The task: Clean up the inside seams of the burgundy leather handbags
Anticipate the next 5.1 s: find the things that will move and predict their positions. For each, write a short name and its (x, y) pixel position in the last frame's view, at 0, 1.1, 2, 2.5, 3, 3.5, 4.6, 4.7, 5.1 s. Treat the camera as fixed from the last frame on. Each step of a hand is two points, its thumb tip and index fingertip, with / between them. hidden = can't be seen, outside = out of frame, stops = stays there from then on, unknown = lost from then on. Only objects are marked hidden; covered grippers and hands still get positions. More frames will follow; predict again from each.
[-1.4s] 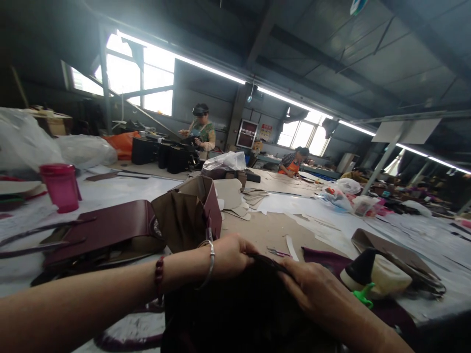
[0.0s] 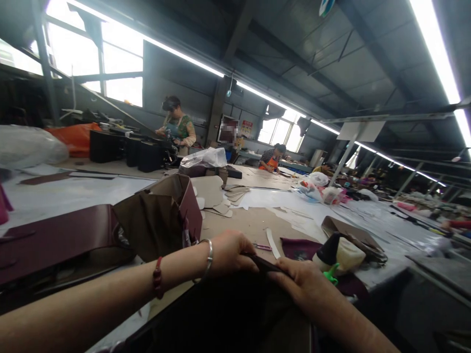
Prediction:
burgundy leather handbag with brown lining: (228, 316) (251, 298) (259, 303) outside outside outside outside outside outside
left hand: (259, 272)/(255, 269) (276, 255)/(274, 256) (277, 246)/(283, 250) (272, 295)/(262, 295) (268, 307)/(264, 313) (264, 303)/(262, 311) (271, 325)/(269, 327) (267, 322)/(267, 325) (268, 319)/(268, 322)
right hand: (272, 275)/(278, 285) (291, 281)/(290, 284) (298, 286)/(283, 286) (275, 333)/(263, 329) outside/(267, 349) (282, 345)/(274, 335) (282, 344)/(276, 348) (280, 343)/(276, 349) outside/(261, 350)

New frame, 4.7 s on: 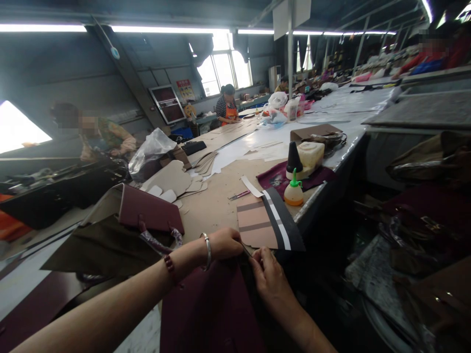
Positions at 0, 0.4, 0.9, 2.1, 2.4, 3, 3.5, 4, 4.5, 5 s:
burgundy leather handbag with brown lining: (215, 309) (215, 315) (205, 315) (228, 296) (214, 303) (200, 298) (157, 304) (188, 291) (192, 304) (182, 300)
left hand: (239, 253)/(242, 254) (238, 251)/(241, 252) (238, 246)/(232, 253) (172, 283)/(200, 283) (171, 291)/(187, 274) (167, 293)/(191, 284) (150, 267)/(163, 266) (120, 296)/(134, 263) (190, 247)/(199, 233) (193, 232)/(202, 231)
right hand: (256, 258)/(255, 264) (248, 273)/(240, 274) (232, 273)/(235, 273) unknown

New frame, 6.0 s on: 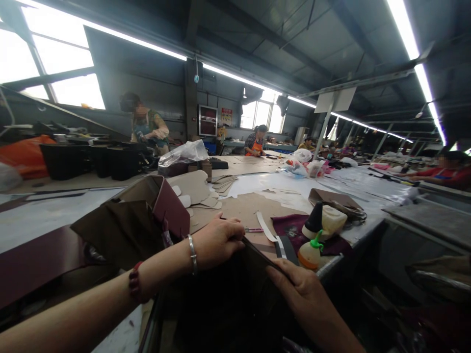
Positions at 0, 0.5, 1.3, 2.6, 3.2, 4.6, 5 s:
burgundy leather handbag with brown lining: (228, 304) (230, 300) (225, 291) (222, 282) (229, 274) (157, 311) (174, 313)
left hand: (241, 245)/(240, 248) (242, 242)/(242, 247) (228, 235)/(228, 238) (222, 230)/(218, 236) (224, 223)/(221, 229) (119, 251)/(144, 243) (160, 246)/(165, 239)
right hand: (269, 269)/(259, 266) (261, 264)/(255, 262) (254, 254)/(248, 255) (240, 231)/(242, 238) (240, 229)/(240, 237) (187, 242)/(190, 252) (193, 247)/(193, 254)

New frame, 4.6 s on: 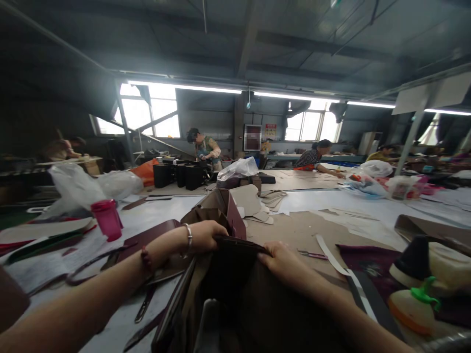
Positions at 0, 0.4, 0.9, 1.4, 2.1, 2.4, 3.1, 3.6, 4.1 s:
burgundy leather handbag with brown lining: (247, 304) (259, 312) (263, 301) (260, 299) (263, 307) (269, 316) (256, 311) (264, 304) (262, 295)
left hand: (218, 246)/(230, 244) (244, 249)/(243, 244) (246, 244)/(243, 246) (242, 245)/(240, 247) (247, 265)/(233, 219) outside/(230, 298) (220, 304)/(219, 264) (228, 275)/(238, 256) (230, 261)/(239, 254)
right hand: (263, 251)/(264, 260) (267, 256)/(266, 264) (268, 256)/(267, 263) (261, 249)/(258, 254) (261, 243)/(261, 253) (266, 244)/(268, 255) (278, 270)/(271, 261) (246, 271)/(243, 276) (249, 255)/(248, 263)

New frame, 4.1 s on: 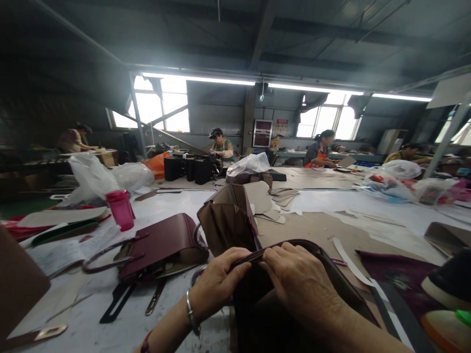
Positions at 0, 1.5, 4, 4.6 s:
burgundy leather handbag with brown lining: (287, 309) (304, 322) (335, 347) (294, 309)
left hand: (249, 266)/(258, 258) (264, 276)/(268, 266) (308, 283)/(298, 291) (279, 262)/(274, 272)
right hand: (270, 260)/(268, 269) (275, 268)/(275, 273) (322, 279)/(321, 282) (296, 252)/(295, 249)

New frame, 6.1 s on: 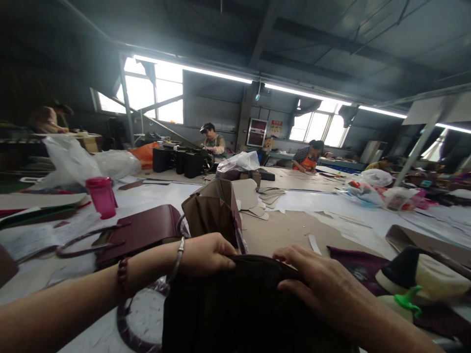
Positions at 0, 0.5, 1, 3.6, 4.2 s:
burgundy leather handbag with brown lining: (243, 309) (226, 309) (229, 306) (314, 348) (280, 315)
left hand: (236, 269)/(241, 278) (229, 266)/(237, 275) (234, 267)/(242, 276) (303, 284)/(299, 295) (301, 274)/(310, 281)
right hand: (288, 281)/(274, 260) (259, 270)/(256, 271) (261, 258)/(260, 264) (316, 305)/(320, 309) (316, 287)/(316, 301)

